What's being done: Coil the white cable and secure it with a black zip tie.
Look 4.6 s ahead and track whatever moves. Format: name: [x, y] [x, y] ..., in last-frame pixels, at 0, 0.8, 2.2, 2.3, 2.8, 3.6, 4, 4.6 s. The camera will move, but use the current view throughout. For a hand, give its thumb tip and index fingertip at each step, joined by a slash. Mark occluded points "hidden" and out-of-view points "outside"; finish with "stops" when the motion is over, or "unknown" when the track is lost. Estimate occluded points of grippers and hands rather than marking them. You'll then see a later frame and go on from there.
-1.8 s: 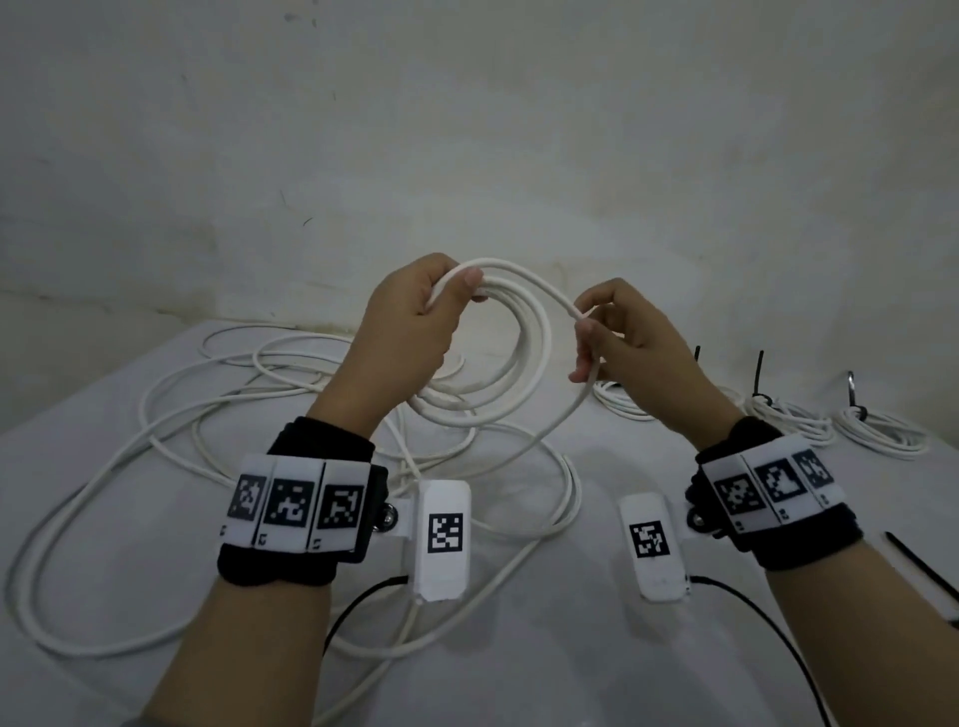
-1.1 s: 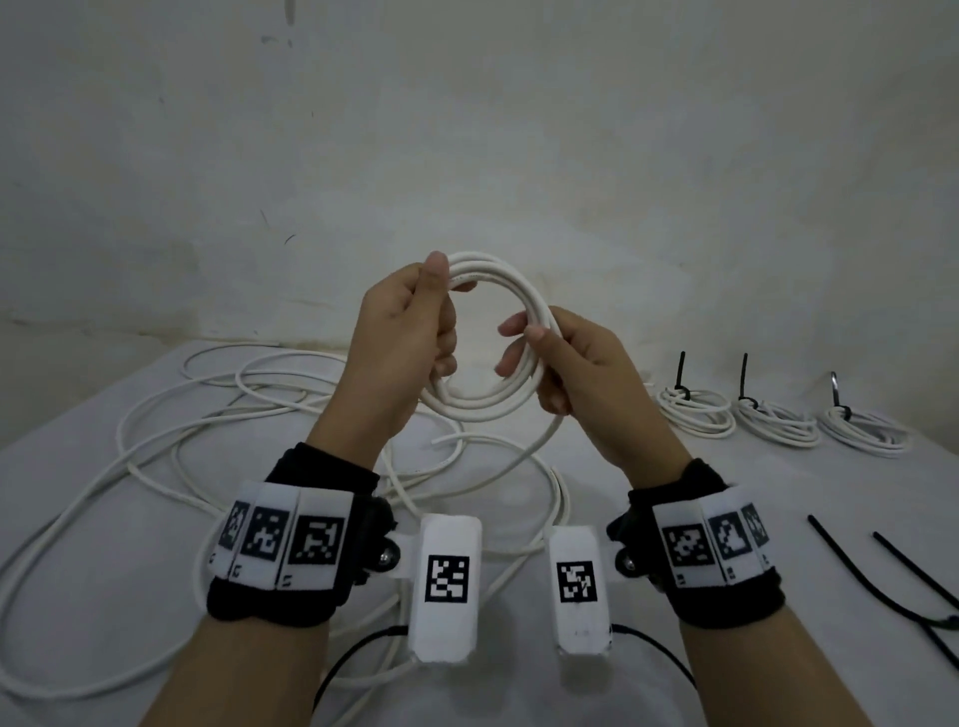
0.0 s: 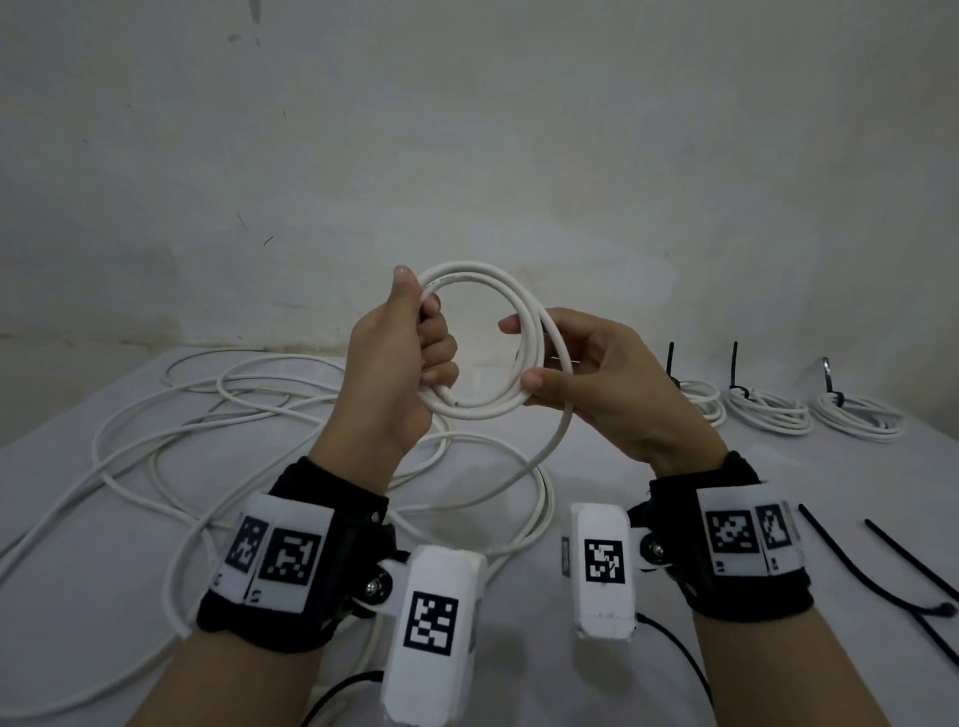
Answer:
white cable: [482, 342] [469, 326] [433, 323] [446, 331] [481, 390] [391, 364] [356, 348] [376, 358]
left hand: [400, 263]/[432, 308] [389, 254]/[412, 301] [401, 254]/[417, 305] [418, 261]/[428, 314] [468, 306]/[474, 359] [399, 273]/[383, 323] [373, 300]/[353, 314] [353, 282]/[349, 338]
right hand: [515, 381]/[500, 329] [501, 382]/[496, 307] [442, 407]/[448, 388] [435, 408]/[469, 380] [482, 365]/[489, 352] [421, 329]/[432, 312] [388, 314]/[379, 329] [404, 310]/[384, 324]

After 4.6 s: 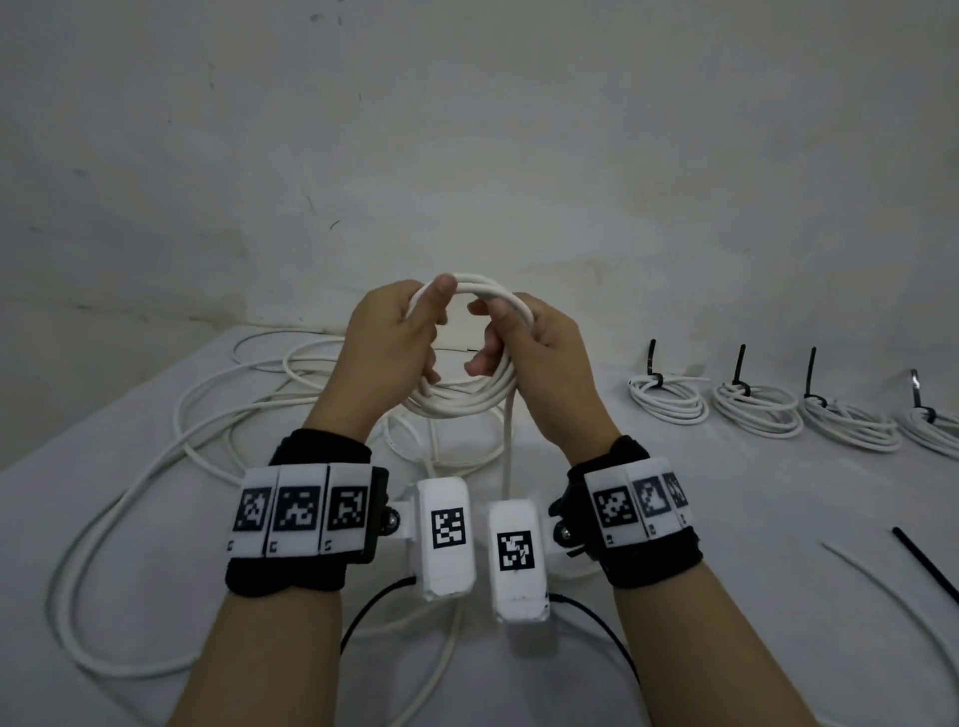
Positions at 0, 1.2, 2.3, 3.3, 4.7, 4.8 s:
white cable: [465, 346] [292, 263] [399, 276] [558, 330] [576, 377] [583, 378]
left hand: [449, 267]/[440, 324] [209, 214]/[250, 265] [335, 232]/[360, 274] [528, 267]/[538, 314] [595, 321]/[572, 318] [597, 319]/[572, 322]
right hand: [495, 298]/[473, 312] [515, 394]/[522, 406] [660, 292]/[642, 238] [540, 431]/[569, 400] [600, 309]/[599, 340] [604, 309]/[607, 343]

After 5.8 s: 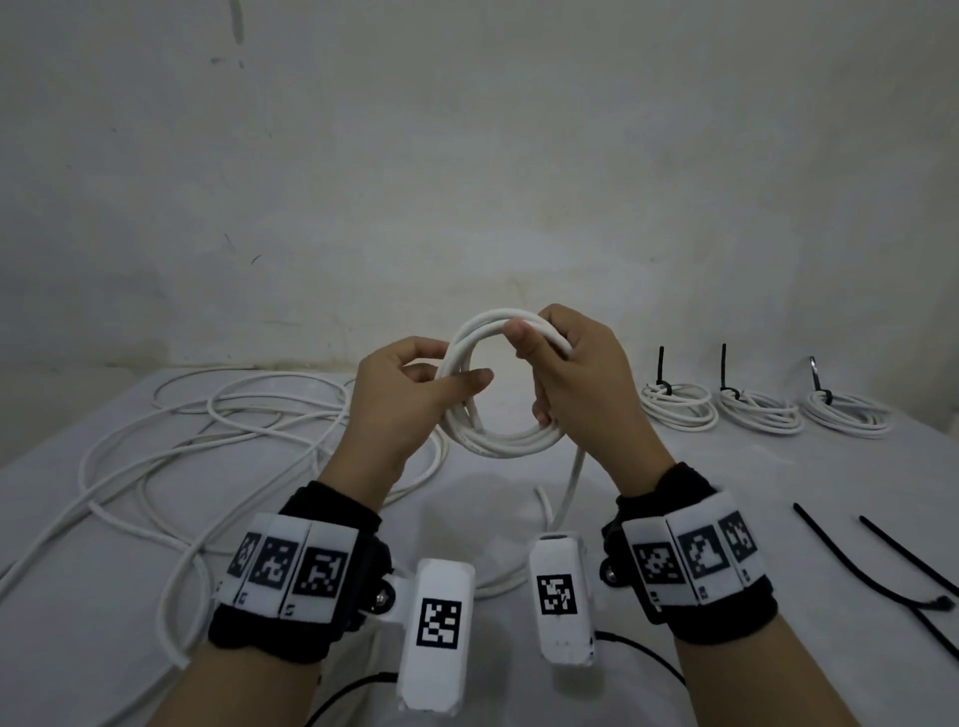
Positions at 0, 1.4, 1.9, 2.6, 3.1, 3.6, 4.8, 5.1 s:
white cable: [503, 382] [512, 381] [555, 341] [567, 337] [516, 367] [486, 388] [464, 400] [455, 396]
left hand: [488, 370]/[466, 354] [442, 343]/[501, 387] [490, 508]/[530, 506] [463, 394]/[472, 385] [424, 350]/[446, 369] [410, 337]/[431, 332] [444, 335]/[451, 355] [423, 328]/[445, 323]
right hand: [507, 316]/[530, 357] [556, 293]/[570, 363] [639, 262]/[614, 334] [653, 243]/[624, 329] [585, 291]/[570, 353] [536, 312]/[537, 371] [482, 344]/[485, 332] [518, 365]/[501, 354]

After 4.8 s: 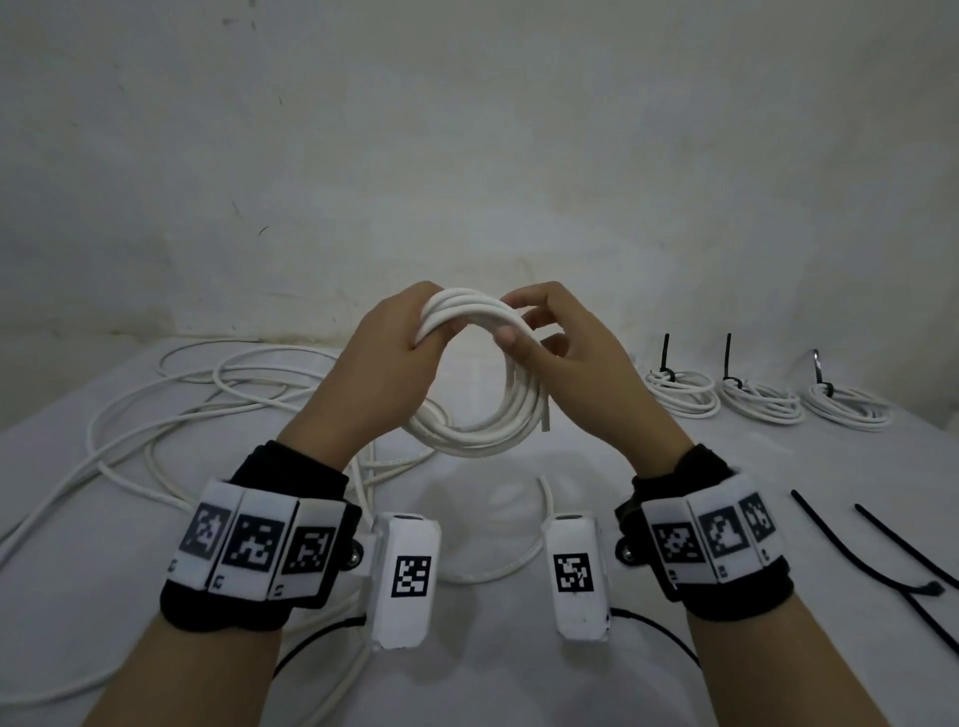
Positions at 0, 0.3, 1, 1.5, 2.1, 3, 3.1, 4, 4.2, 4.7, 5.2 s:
white cable: [477, 372] [467, 369] [463, 368] [472, 367] [476, 358] [485, 354] [487, 354] [497, 363] [508, 374] [573, 419] [724, 566]
left hand: [459, 306]/[466, 327] [438, 299]/[461, 294] [417, 302]/[442, 299] [467, 305]/[462, 262] [468, 278]/[482, 270] [470, 270]/[482, 264] [470, 271]/[483, 263] [472, 288]/[486, 290] [479, 291]/[504, 294] [547, 344]/[576, 337] [734, 461]/[740, 482]
right hand: [498, 316]/[499, 305] [530, 340]/[513, 329] [533, 289]/[484, 317] [502, 335]/[482, 306] [503, 330]/[489, 289] [510, 329]/[496, 311] [508, 335]/[497, 310] [522, 302]/[510, 330] [524, 296]/[530, 347] [585, 341]/[591, 387] [738, 475]/[748, 516]

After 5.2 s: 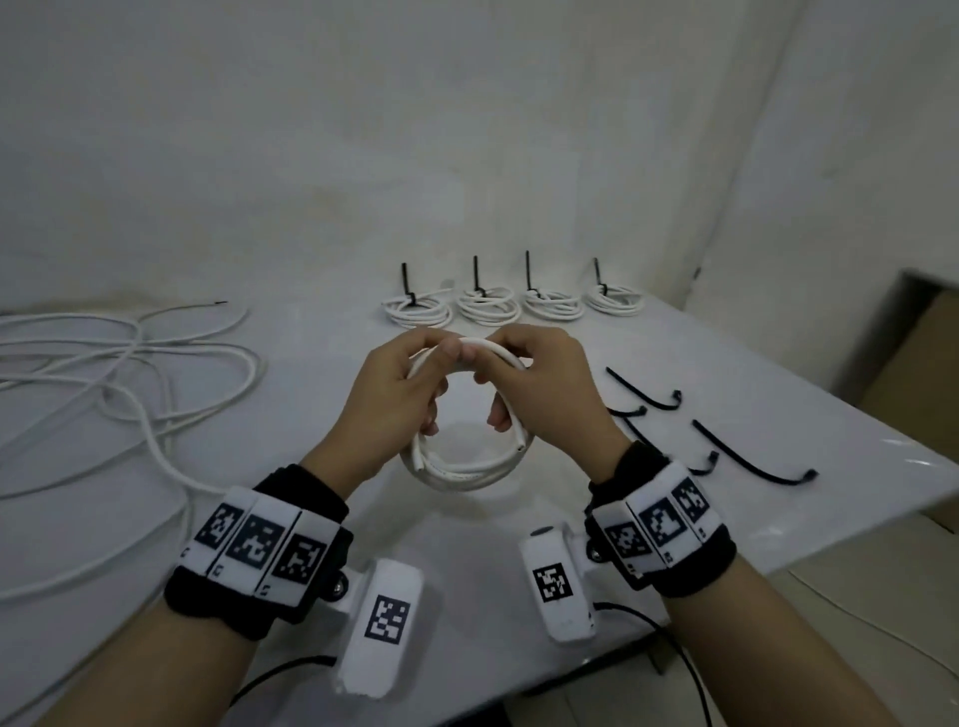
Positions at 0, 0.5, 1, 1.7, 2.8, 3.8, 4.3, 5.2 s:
white cable: [466, 414] [542, 438] [448, 443] [341, 462] [295, 457] [310, 457] [319, 455] [337, 464]
black zip tie: [659, 453] [659, 453] [570, 370] [360, 369] [316, 364] [322, 387] [333, 355] [351, 354]
left hand: [461, 332]/[476, 349] [544, 359]/[548, 373] [451, 364]/[459, 382] [333, 378]/[349, 393] [298, 367]/[319, 396] [324, 374]/[333, 403] [331, 374]/[317, 352] [351, 380]/[348, 387]
right hand: [466, 342]/[482, 374] [641, 408]/[661, 422] [563, 368]/[566, 376] [346, 366]/[334, 393] [342, 350]/[336, 341] [316, 366]/[321, 356] [334, 318]/[341, 330] [338, 325]/[334, 333]

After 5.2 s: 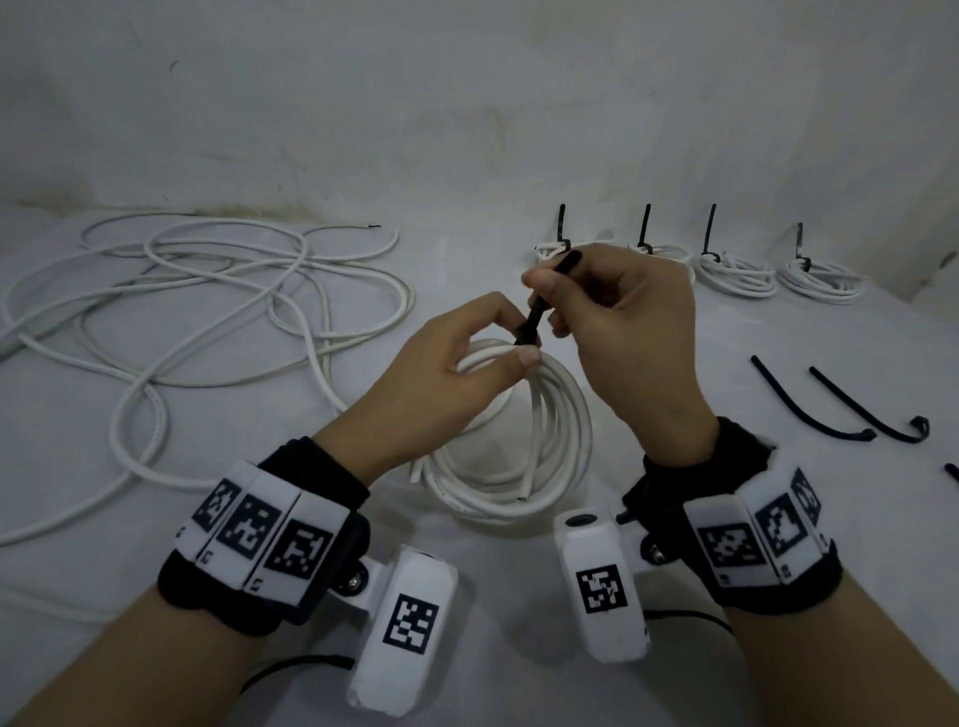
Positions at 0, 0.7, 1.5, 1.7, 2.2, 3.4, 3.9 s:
white cable: [505, 432] [502, 335] [502, 316] [503, 323] [488, 360] [484, 379] [567, 324]
black zip tie: [541, 304] [483, 243] [501, 216] [493, 226] [458, 273] [491, 274] [562, 226]
left hand: [537, 336]/[528, 344] [490, 304]/[489, 316] [452, 266]/[469, 335] [416, 266]/[447, 332] [434, 266]/[476, 283] [472, 297]/[478, 303] [542, 274]/[548, 268]
right hand: [534, 267]/[528, 275] [533, 298]/[530, 297] [537, 323]/[505, 299] [531, 306]/[514, 292] [514, 314]/[511, 326] [488, 261]/[502, 266] [602, 268]/[584, 289]

